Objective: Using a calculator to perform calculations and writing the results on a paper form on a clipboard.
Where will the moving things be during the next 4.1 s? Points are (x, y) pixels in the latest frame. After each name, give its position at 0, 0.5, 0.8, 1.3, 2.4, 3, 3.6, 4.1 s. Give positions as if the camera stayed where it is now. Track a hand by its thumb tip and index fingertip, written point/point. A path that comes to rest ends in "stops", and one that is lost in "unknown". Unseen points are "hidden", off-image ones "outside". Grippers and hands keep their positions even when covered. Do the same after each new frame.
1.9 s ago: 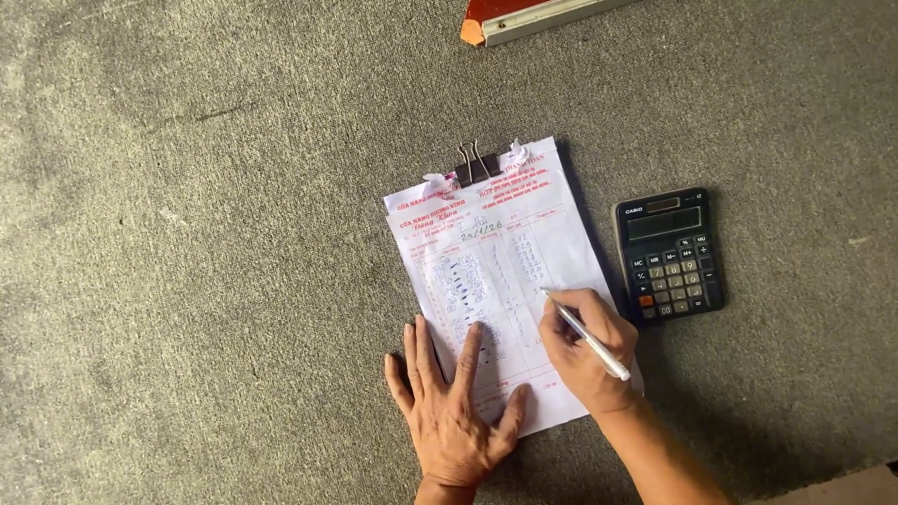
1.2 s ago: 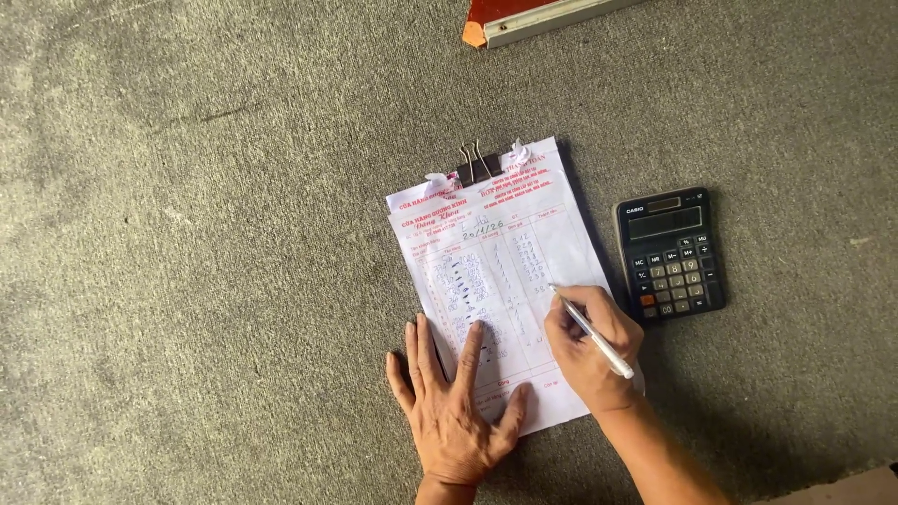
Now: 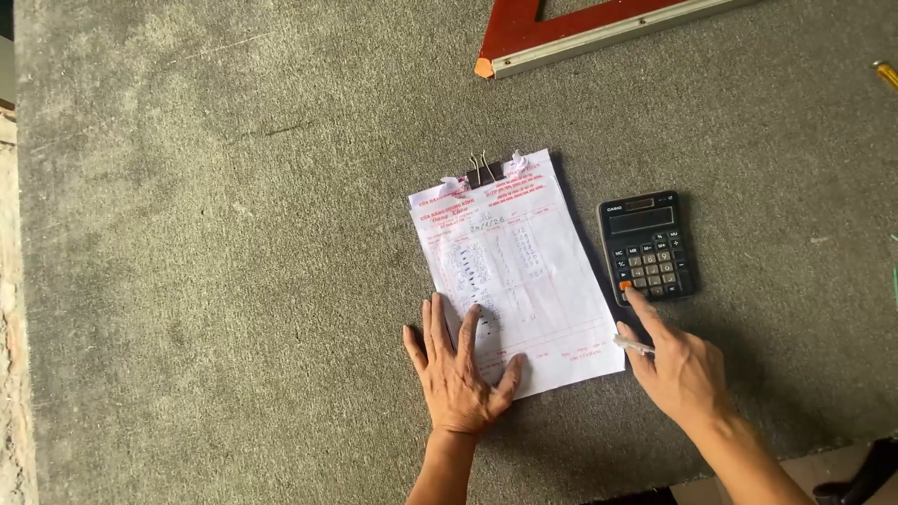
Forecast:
white ballpoint pen: (637, 346) (647, 344) (655, 326) (669, 308) (634, 353) (672, 311) (679, 313) (676, 304)
right hand: (623, 336)/(631, 285) (634, 332)/(652, 289) (642, 319)/(661, 269) (654, 298)/(680, 257) (621, 345)/(629, 296) (661, 301)/(677, 261) (665, 305)/(685, 264) (663, 295)/(689, 249)

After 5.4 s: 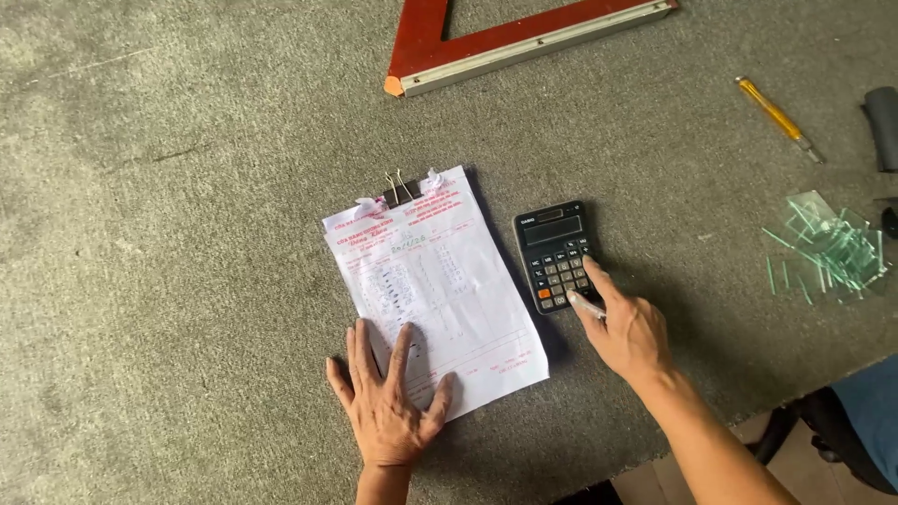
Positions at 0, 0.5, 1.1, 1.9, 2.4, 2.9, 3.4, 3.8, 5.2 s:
white ballpoint pen: (591, 309) (600, 330) (526, 354) (499, 336) (500, 337) (502, 331) (504, 329) (506, 331) (564, 351)
right hand: (575, 299)/(587, 257) (587, 320)/(598, 284) (485, 332)/(486, 321) (468, 310)/(473, 305) (470, 312)/(474, 308) (471, 306)/(473, 302) (476, 304)/(479, 302) (476, 303)/(479, 302) (552, 347)/(551, 296)

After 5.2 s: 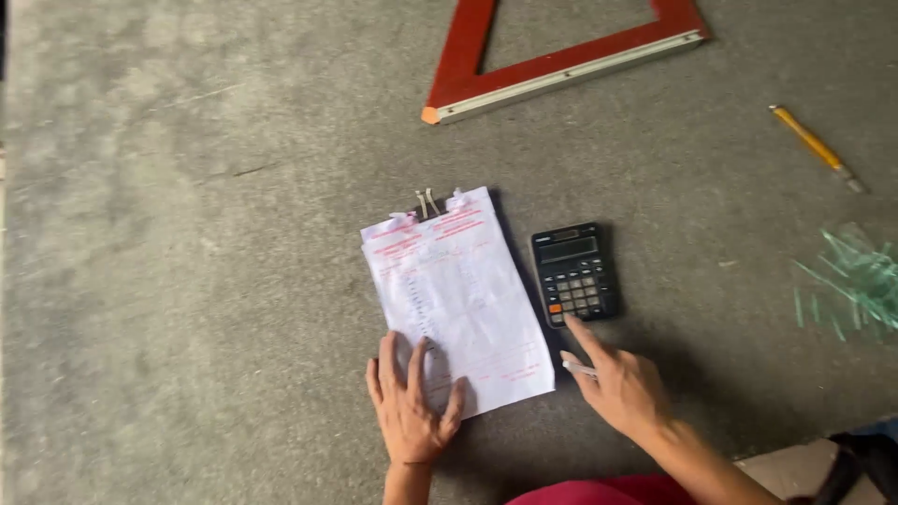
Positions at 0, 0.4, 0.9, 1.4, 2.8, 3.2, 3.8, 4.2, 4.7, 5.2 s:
white ballpoint pen: (581, 369) (592, 351) (584, 365) (619, 335) (611, 335) (609, 330) (627, 347) (573, 383) (527, 352) (519, 353)
right hand: (569, 364)/(570, 314) (580, 344)/(592, 295) (568, 358)/(573, 310) (604, 329)/(615, 283) (597, 328)/(610, 283) (597, 325)/(609, 279) (615, 334)/(616, 310) (539, 363)/(523, 356) (497, 333)/(497, 330) (493, 330)/(492, 326)

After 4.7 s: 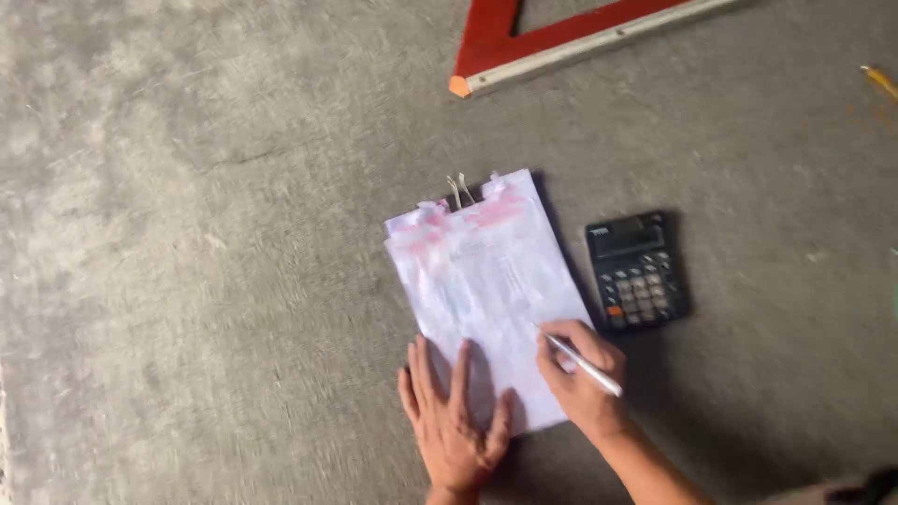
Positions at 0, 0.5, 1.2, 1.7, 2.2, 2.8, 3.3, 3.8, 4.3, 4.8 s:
white ballpoint pen: (579, 361) (572, 361) (573, 360) (580, 358) (580, 365) (581, 363) (585, 361) (682, 417) (660, 379) (621, 375)
left hand: (510, 394)/(467, 343) (512, 394)/(471, 343) (513, 396)/(475, 344) (512, 396)/(475, 345) (512, 395)/(475, 345) (512, 394)/(475, 346) (512, 394)/(461, 343) (511, 396)/(468, 363) stops
right hand: (543, 338)/(544, 335) (539, 334)/(537, 330) (539, 331)/(539, 327) (547, 329)/(547, 324) (544, 338)/(543, 336) (548, 334)/(547, 331) (555, 330)/(553, 328) (656, 392)/(625, 393) (667, 388)/(647, 331) (605, 371)/(615, 308)

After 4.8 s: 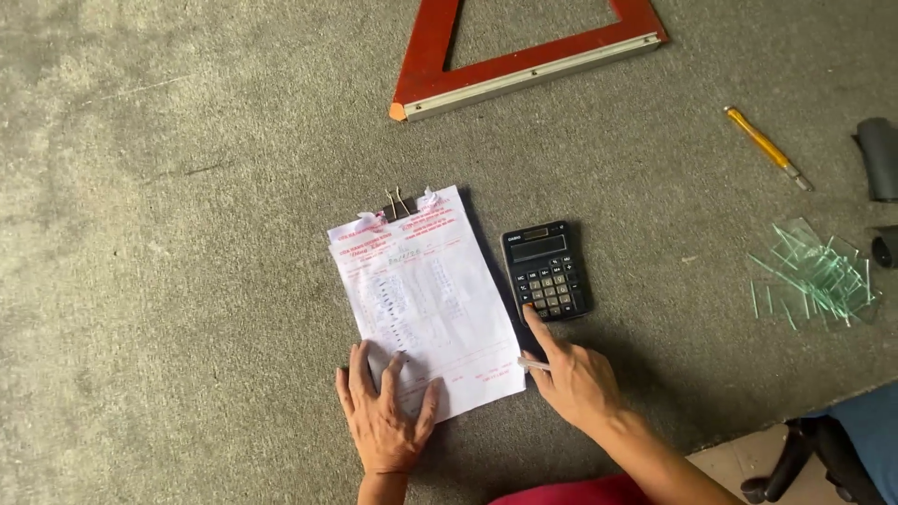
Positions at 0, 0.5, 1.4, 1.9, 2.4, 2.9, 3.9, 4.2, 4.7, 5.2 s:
white ballpoint pen: (536, 365) (560, 343) (571, 351) (543, 343) (574, 328) (578, 349) (492, 362) (499, 359) stops
left hand: (439, 385)/(403, 356) (437, 386)/(401, 356) (440, 388)/(414, 346) (439, 387)/(412, 346) (442, 387)/(410, 346) (442, 390)/(383, 341) stops
right hand: (523, 362)/(531, 306) (556, 344)/(570, 288) (557, 346)/(565, 301) (529, 340)/(540, 288) (562, 321)/(580, 274) (565, 341)/(578, 298) (468, 340)/(467, 337) (471, 335)/(472, 330) stops

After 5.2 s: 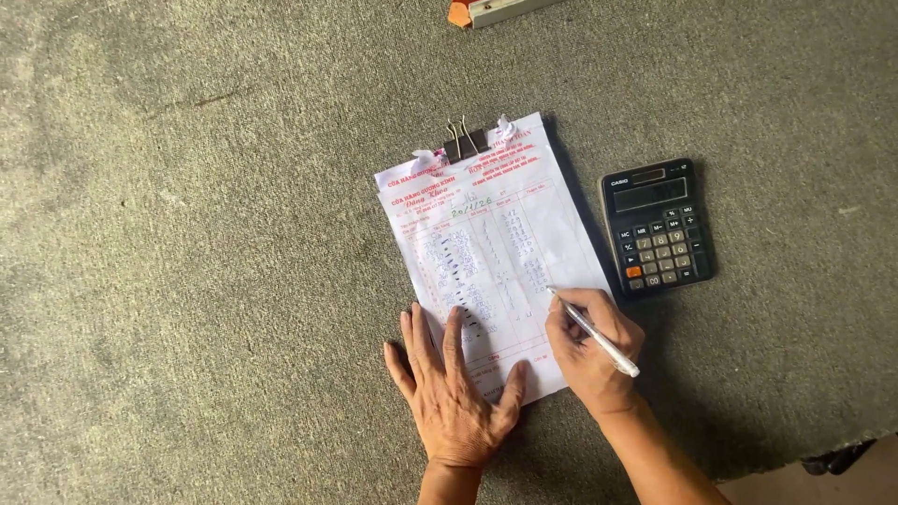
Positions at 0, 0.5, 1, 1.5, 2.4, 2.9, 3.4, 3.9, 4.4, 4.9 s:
white ballpoint pen: (593, 331) (642, 347) (716, 377) (648, 344) (644, 343) (642, 336) (670, 326) (677, 318) (684, 295) (657, 334)
left hand: (522, 366)/(453, 310) (521, 369)/(461, 327) (536, 396)/(480, 340) (527, 387)/(473, 335) (525, 391)/(465, 339) (525, 391)/(462, 334) (524, 389)/(464, 336) (525, 390)/(468, 332) stops
right hand: (557, 299)/(559, 297) (585, 320)/(585, 315) (683, 370)/(686, 325) (639, 340)/(634, 276) (623, 335)/(634, 275) (625, 326)/(641, 264) (654, 318)/(674, 255) (659, 308)/(680, 250) (669, 286)/(687, 229) (634, 325)/(649, 261)

